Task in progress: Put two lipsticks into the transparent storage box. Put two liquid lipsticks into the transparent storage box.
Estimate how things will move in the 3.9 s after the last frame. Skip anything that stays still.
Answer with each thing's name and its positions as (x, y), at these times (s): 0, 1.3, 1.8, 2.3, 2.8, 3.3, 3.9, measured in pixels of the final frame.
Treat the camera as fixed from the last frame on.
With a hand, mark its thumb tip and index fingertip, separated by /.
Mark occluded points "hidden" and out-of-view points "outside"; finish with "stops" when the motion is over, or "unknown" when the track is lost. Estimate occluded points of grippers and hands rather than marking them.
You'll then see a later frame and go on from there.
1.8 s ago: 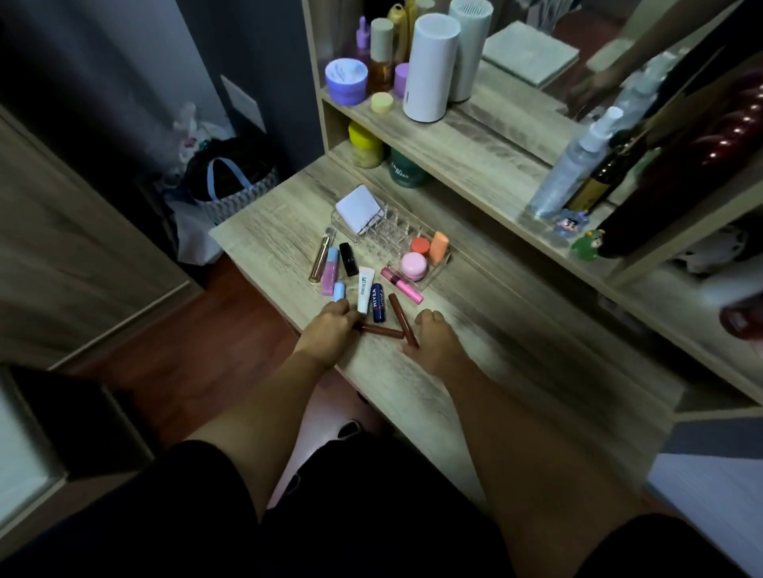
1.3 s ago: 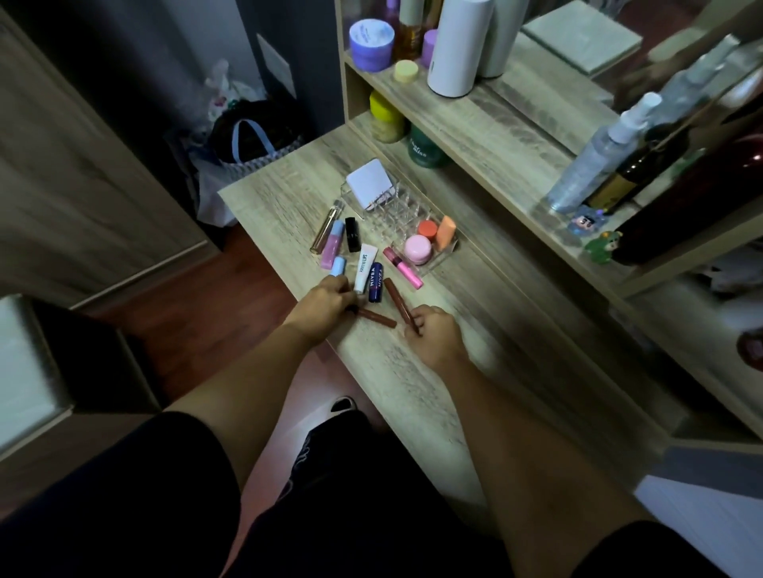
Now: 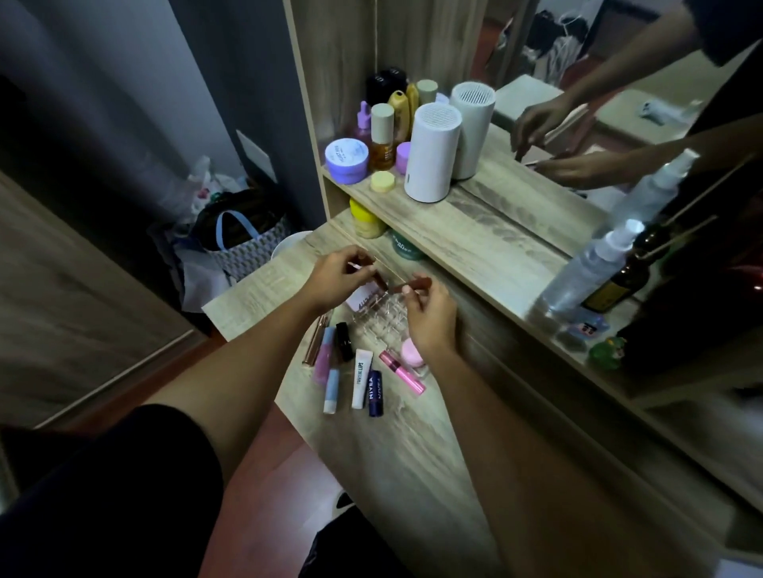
left hand: (372, 269)/(371, 265) (372, 279)/(373, 264) (381, 292)/(387, 282) (387, 293)/(387, 280) (384, 291)/(387, 273) (318, 301)/(320, 293) (310, 354)/(302, 351)
right hand: (408, 289)/(411, 282) (401, 298)/(404, 291) (399, 296)/(403, 283) (400, 296)/(404, 282) (398, 299)/(408, 278) (369, 341)/(371, 333) (326, 346)/(332, 342)

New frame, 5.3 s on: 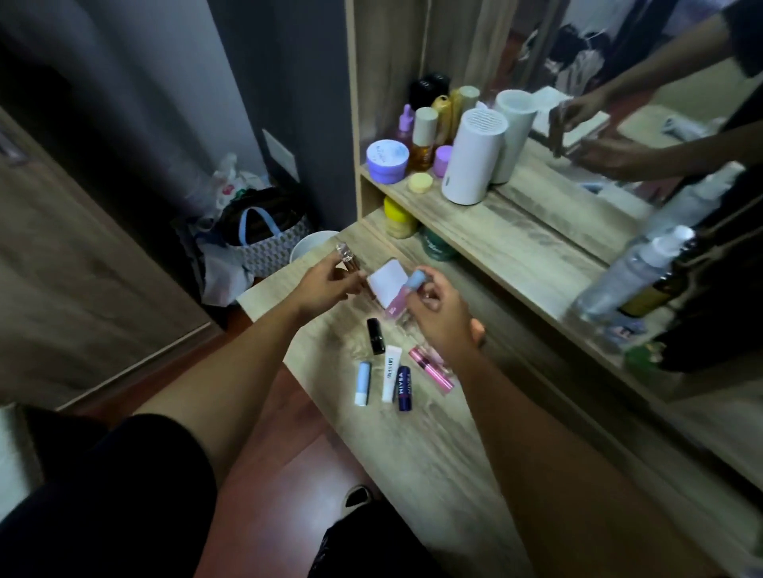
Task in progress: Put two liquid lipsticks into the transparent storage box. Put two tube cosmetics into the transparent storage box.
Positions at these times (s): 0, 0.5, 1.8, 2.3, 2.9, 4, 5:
gold liquid lipstick with silver top: (351, 265) (394, 281) (405, 284) stops
pink liquid lipstick with blue cap: (405, 292) (454, 296) (444, 302) stops
light blue lip balm tube: (362, 383) (362, 383) (362, 383) (362, 383) (362, 383) (407, 306) (419, 309)
dark blue Nivea lip balm: (404, 389) (404, 389) (404, 389) (404, 389) (402, 383) (441, 317) (433, 319)
left hand: (367, 275)/(365, 270) (398, 281)/(389, 274) (410, 296)/(403, 283) (406, 298)/(400, 278) (367, 386)/(357, 372) (404, 316)/(400, 306) (419, 306)/(415, 302)
right hand: (411, 294)/(419, 271) (464, 296)/(464, 280) (446, 302)/(450, 299) (445, 303)/(458, 287) (400, 388)/(410, 380) (443, 332)/(447, 318) (431, 330)/(435, 315)

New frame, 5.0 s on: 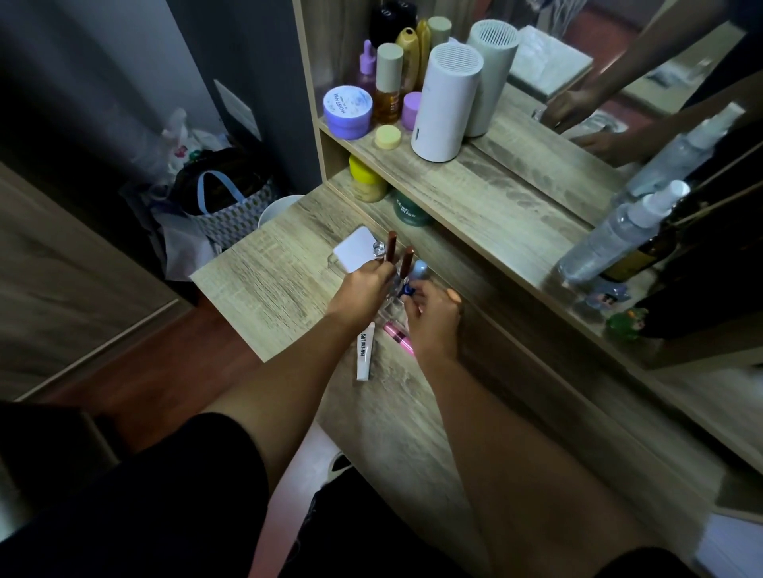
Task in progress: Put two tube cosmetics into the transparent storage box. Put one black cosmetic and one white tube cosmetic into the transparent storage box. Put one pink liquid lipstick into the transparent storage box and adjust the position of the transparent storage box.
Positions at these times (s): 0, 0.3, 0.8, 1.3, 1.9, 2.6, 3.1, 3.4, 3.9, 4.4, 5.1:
black lipstick: hidden hidden (347, 313) (330, 308) (359, 271) (363, 275) (365, 276) stops
white cosmetic tube: (365, 352) (365, 352) (365, 348) (364, 348) (402, 294) (399, 296) (395, 298) stops
bright pink liquid lipstick: (399, 338) (399, 338) (399, 338) (399, 338) (399, 338) (399, 338) (399, 338) (399, 338) (399, 338) (413, 353) (370, 342)
left hand: (392, 278)/(388, 274) (382, 285)/(383, 273) (331, 315)/(343, 299) (337, 321)/(335, 303) (358, 277)/(352, 259) (367, 290)/(362, 274) (369, 291)/(362, 274) (371, 293)/(362, 275) (372, 325)/(367, 319) (394, 342)/(399, 328) (348, 339)/(348, 327)
right hand: (405, 303)/(409, 287) (407, 302)/(413, 284) (365, 350)/(379, 347) (359, 358)/(366, 349) (397, 301)/(401, 301) (394, 305)/(399, 302) (388, 307)/(394, 303) (394, 312)/(396, 304) (404, 349)/(411, 336) (393, 393)/(450, 365) (394, 392)/(449, 366)

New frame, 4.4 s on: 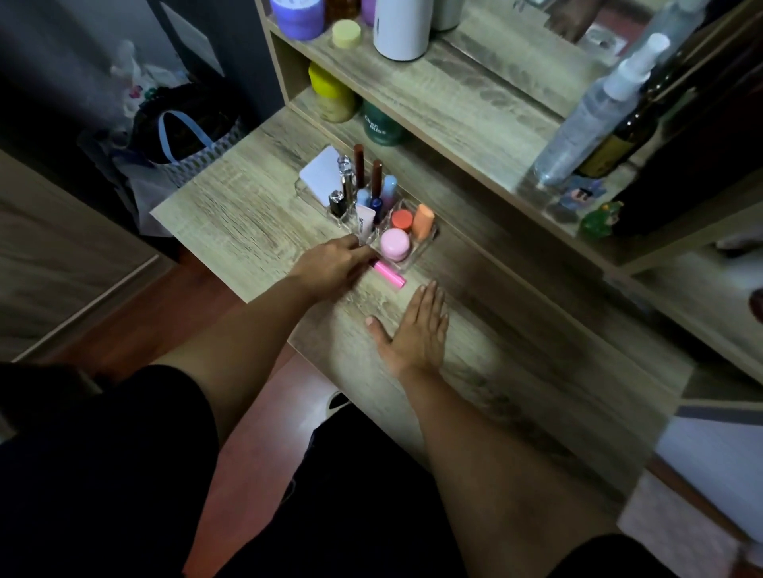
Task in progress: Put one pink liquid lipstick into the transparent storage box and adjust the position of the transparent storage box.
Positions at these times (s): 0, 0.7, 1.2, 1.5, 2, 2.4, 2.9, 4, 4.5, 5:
slim brown lipstick: (360, 166) (360, 166) (360, 166) (360, 166) (360, 166) (360, 166) (360, 166) (376, 181) (460, 237) (534, 285)
slim brown lipstick: (377, 179) (377, 179) (377, 179) (377, 179) (377, 179) (377, 179) (377, 179) (394, 196) (481, 254) (557, 305)
gold liquid lipstick with silver top: (347, 180) (347, 180) (347, 180) (347, 180) (347, 180) (347, 180) (347, 180) (362, 189) (449, 249) (527, 299)
pink liquid lipstick with blue cap: (387, 191) (387, 191) (387, 191) (387, 191) (387, 191) (387, 191) (387, 191) (407, 208) (489, 265) (563, 315)
light blue lip balm tube: (362, 197) (362, 197) (362, 197) (362, 197) (362, 197) (362, 197) (362, 197) (379, 214) (463, 272) (538, 322)
dark blue Nivea lip balm: (376, 209) (376, 209) (376, 209) (376, 209) (376, 209) (376, 209) (376, 209) (394, 224) (475, 280) (546, 329)
black lipstick: (337, 204) (337, 204) (337, 204) (337, 204) (337, 204) (337, 204) (337, 204) (352, 216) (433, 278) (507, 324)
white cosmetic tube: (364, 220) (364, 220) (364, 220) (364, 220) (364, 220) (364, 220) (364, 220) (381, 241) (462, 301) (536, 351)
bright pink liquid lipstick: (385, 271) (341, 263) (325, 215) (339, 210) (346, 211) (348, 212) (349, 212) (364, 228) (442, 285) (512, 329)
transparent storage box: (366, 211) (366, 211) (366, 211) (366, 211) (366, 211) (366, 211) (366, 211) (379, 229) (454, 282) (522, 328)
left hand: (368, 265)/(373, 251) (321, 265)/(321, 254) (311, 221)/(309, 214) (338, 213)/(327, 195) (349, 204)/(345, 188) (330, 205)/(328, 186) (290, 197)/(286, 175) (314, 219)/(333, 193) (387, 268)/(401, 236) (454, 307)/(472, 275)
right hand: (370, 316)/(427, 286) (371, 316)/(427, 287) (369, 305)/(429, 286) (368, 304)/(428, 286) (368, 304)/(429, 286) (367, 299)/(430, 281) (364, 257)/(440, 234) (387, 272)/(455, 253) (462, 327)/(539, 309) (527, 374)/(608, 358)

